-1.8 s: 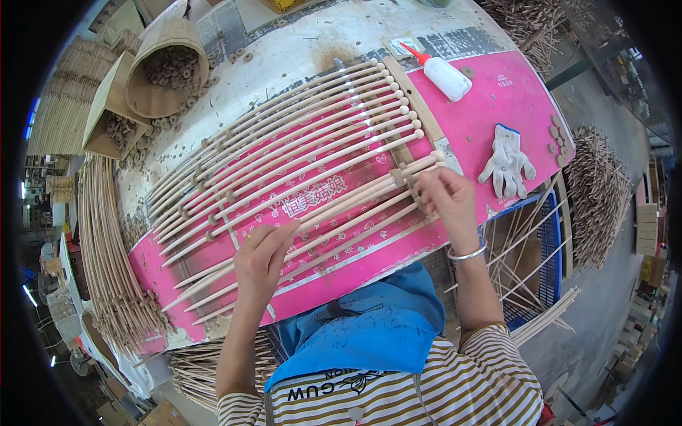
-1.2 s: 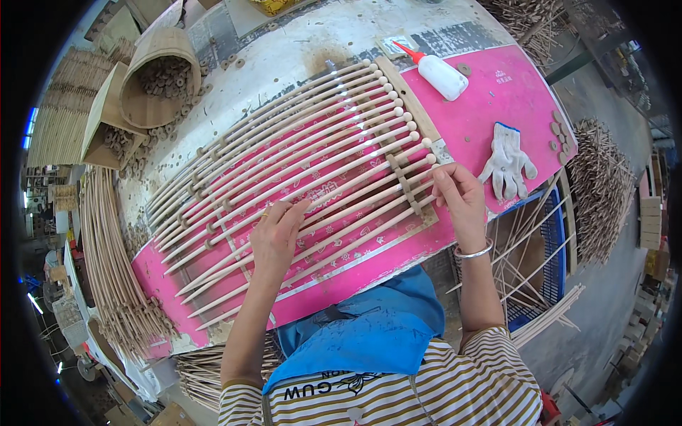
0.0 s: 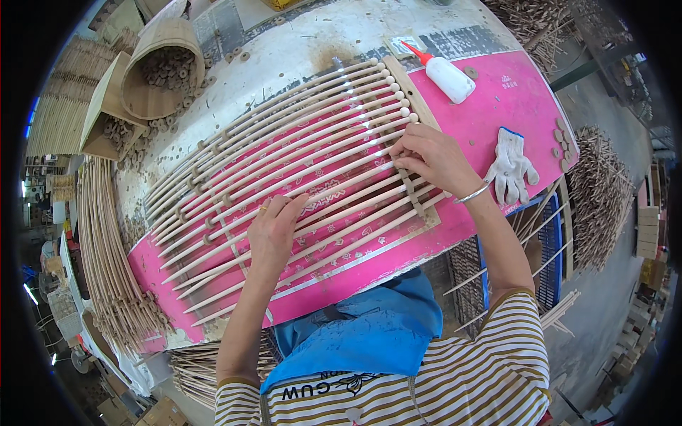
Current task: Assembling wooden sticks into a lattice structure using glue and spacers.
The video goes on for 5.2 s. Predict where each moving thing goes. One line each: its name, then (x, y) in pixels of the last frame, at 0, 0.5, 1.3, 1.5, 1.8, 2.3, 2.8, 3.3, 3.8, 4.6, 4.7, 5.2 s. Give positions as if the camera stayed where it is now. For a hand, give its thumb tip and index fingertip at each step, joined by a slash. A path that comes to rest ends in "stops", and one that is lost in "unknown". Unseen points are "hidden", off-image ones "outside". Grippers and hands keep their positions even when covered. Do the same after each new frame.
ball-tipped wooden stick with ring: (283, 186) (284, 183) (295, 217) (283, 223) (285, 229) (289, 236) (314, 264) (334, 270) (336, 264) (333, 271) (332, 270) (326, 275)
ball-tipped wooden stick with ring: (280, 177) (280, 177) (280, 177) (280, 177) (280, 177) (280, 177) (280, 177) (280, 177) (280, 177) (284, 177) (283, 174) (292, 210)
left hand: (296, 214)/(303, 196) (278, 205)/(286, 187) (233, 272)/(222, 247) (245, 265)/(235, 238) (286, 240)/(266, 197) (268, 258)/(263, 223) (295, 281)/(299, 264) (329, 286)/(335, 269) (336, 275)/(344, 258) (256, 203)/(257, 188) (256, 200)/(256, 187) (246, 248)/(245, 223)
right hand: (398, 162)/(400, 154) (419, 150)/(420, 145) (408, 146)/(388, 155) (365, 167)/(347, 177) (311, 204)/(295, 204) (343, 196)/(331, 180) (387, 226)/(379, 214) (424, 233)/(419, 230) (427, 229)/(436, 226) (439, 217)/(442, 212) (433, 215)/(437, 209) (352, 174)/(333, 180)

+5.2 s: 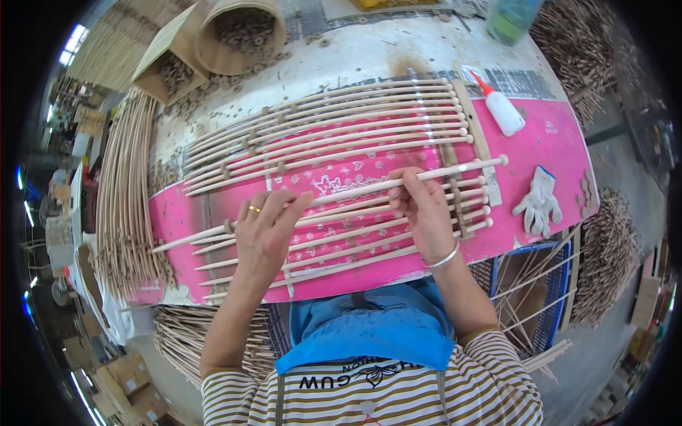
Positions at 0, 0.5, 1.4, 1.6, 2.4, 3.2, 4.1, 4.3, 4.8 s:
ball-tipped wooden stick with ring: (330, 198) (328, 206) (322, 219) (323, 217) (330, 188) (335, 186) (337, 181) (334, 174) (334, 174)
ball-tipped wooden stick with ring: (323, 158) (323, 158) (323, 158) (323, 158) (323, 158) (323, 158) (326, 159) (339, 171) (343, 195)
left hand: (294, 216)/(303, 190) (290, 227)/(286, 215) (302, 234)/(307, 220) (303, 231)/(307, 218) (336, 187)/(339, 178) (358, 179)/(358, 172) (331, 164)/(343, 150) (327, 176)/(344, 157) (263, 234)/(262, 216)
right hand: (414, 172)/(394, 173) (383, 181)/(366, 187) (402, 187)/(394, 170) (407, 186)/(398, 168) (472, 174)/(465, 180) (449, 160)/(448, 153) (453, 164)/(452, 157) (421, 169)/(410, 158) (428, 165)/(406, 172)

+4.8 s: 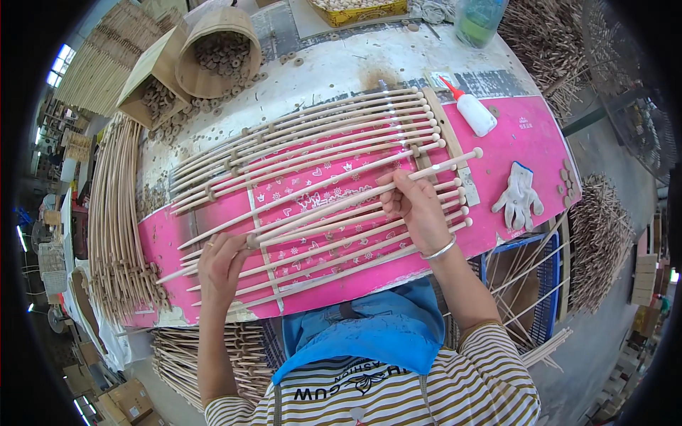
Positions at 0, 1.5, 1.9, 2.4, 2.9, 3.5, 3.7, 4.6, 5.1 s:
ball-tipped wooden stick with ring: (324, 210) (307, 237) (311, 232) (313, 201) (322, 205) (315, 205) stops
ball-tipped wooden stick with ring: (300, 159) (300, 159) (300, 159) (300, 159) (300, 159) (304, 164) (313, 164) (319, 201) (320, 214)
left hand: (249, 251)/(247, 234) (305, 244)/(305, 230) (314, 238)/(315, 225) (344, 191)/(344, 182) (343, 193)/(347, 180) (304, 170)/(309, 163) (297, 177)/(306, 165) (235, 249)/(232, 227) (311, 221)/(304, 179)
right hand: (401, 172)/(380, 181) (386, 201)/(381, 193) (407, 195)/(402, 201) (449, 186)/(442, 193) (450, 187)/(442, 191) (431, 190)/(423, 193) (390, 191)/(382, 182) (391, 163)/(373, 168) (328, 209)/(319, 195)

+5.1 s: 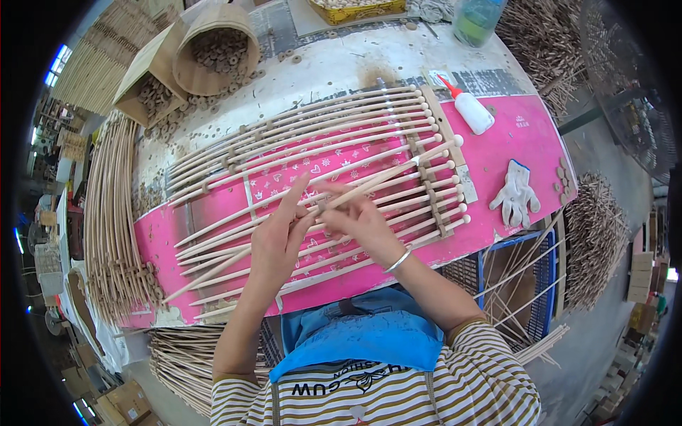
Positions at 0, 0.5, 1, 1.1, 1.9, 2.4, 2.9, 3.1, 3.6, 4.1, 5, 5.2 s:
ball-tipped wooden stick with ring: (319, 211) (307, 218) (303, 221) (304, 221) (313, 198) (314, 188) (309, 192) stops
ball-tipped wooden stick with ring: (297, 154) (297, 154) (297, 154) (297, 154) (297, 154) (297, 154) (300, 154) (299, 155) (287, 159) (319, 183) (317, 209) (323, 215)
left hand: (311, 218)/(303, 175) (284, 236)/(286, 210) (284, 236)/(290, 217) (285, 236)/(290, 218) (315, 199)/(323, 185) (322, 189)/(331, 174) (299, 164)/(306, 147) (294, 160)/(302, 147) (281, 170)/(299, 152) (238, 234)/(224, 203) (316, 221)/(313, 185) (313, 226)/(310, 187)
right hand: (328, 206)/(318, 192) (381, 178)/(370, 169) (393, 178)/(387, 175) (396, 182)/(391, 181) (448, 189)/(442, 192) (441, 190)/(435, 192) (437, 188)/(431, 189) (434, 187)/(428, 189) (386, 187)/(374, 178) (412, 149)/(390, 157) (346, 192)/(330, 193) (325, 220)/(317, 199)

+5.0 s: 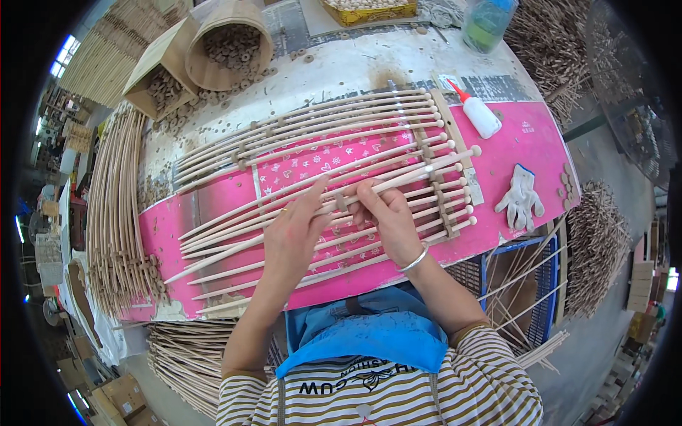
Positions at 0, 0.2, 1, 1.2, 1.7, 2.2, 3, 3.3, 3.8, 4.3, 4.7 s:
ball-tipped wooden stick with ring: (325, 208) (331, 213) (320, 223) (322, 224) (328, 223) (325, 199) (327, 197) (320, 199) stops
ball-tipped wooden stick with ring: (303, 148) (303, 148) (303, 148) (303, 148) (303, 148) (303, 148) (303, 148) (305, 149) (304, 152) (327, 188) (326, 197)
left hand: (325, 218)/(324, 182) (323, 223)/(321, 184) (305, 235)/(313, 216) (307, 236)/(314, 218) (312, 235)/(320, 218) (331, 197)/(341, 183) (333, 199)/(345, 182) (310, 169)/(317, 151) (293, 159)/(303, 146) (253, 223)/(245, 185) (255, 236)/(252, 212)
right hand: (356, 190)/(340, 191) (335, 217)/(327, 196) (404, 182)/(396, 177) (411, 186)/(404, 185) (417, 190)/(415, 190) (460, 186)/(454, 186) (458, 190)/(451, 186) (459, 190)/(451, 187) (432, 189)/(424, 182) (418, 156)/(398, 159) (412, 162)/(395, 170)

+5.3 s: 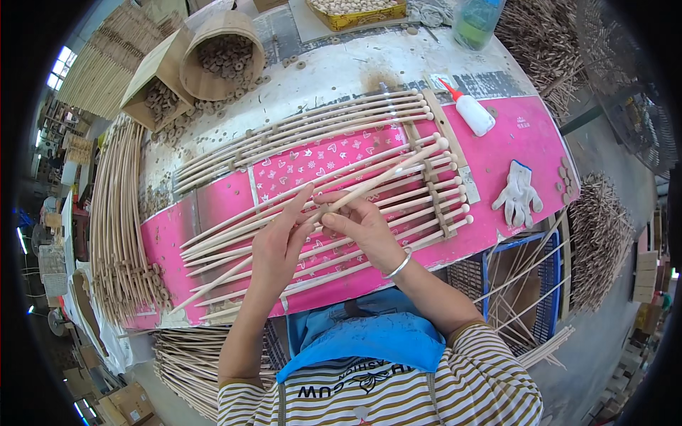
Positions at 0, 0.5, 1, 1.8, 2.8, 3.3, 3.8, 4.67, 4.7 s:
ball-tipped wooden stick with ring: (314, 218) (304, 227) (306, 220) (314, 178) (318, 163) (302, 166) stops
ball-tipped wooden stick with ring: (296, 143) (296, 143) (296, 143) (296, 143) (296, 143) (297, 148) (305, 189) (316, 218) (318, 217)
left hand: (310, 226)/(308, 186) (291, 240)/(297, 217) (292, 235)/(299, 215) (314, 177)/(322, 167) (332, 157)/(337, 146) (308, 144)/(317, 135) (264, 205)/(269, 170) (317, 223)/(313, 181) (316, 224)/(314, 182)
right hand: (328, 213)/(317, 196) (377, 183)/(371, 172) (387, 181)/(381, 173) (427, 161)/(425, 160) (447, 162)/(440, 160) (432, 167)/(425, 163) (413, 149)/(394, 157) (336, 207)/(327, 194) (334, 212)/(325, 197)

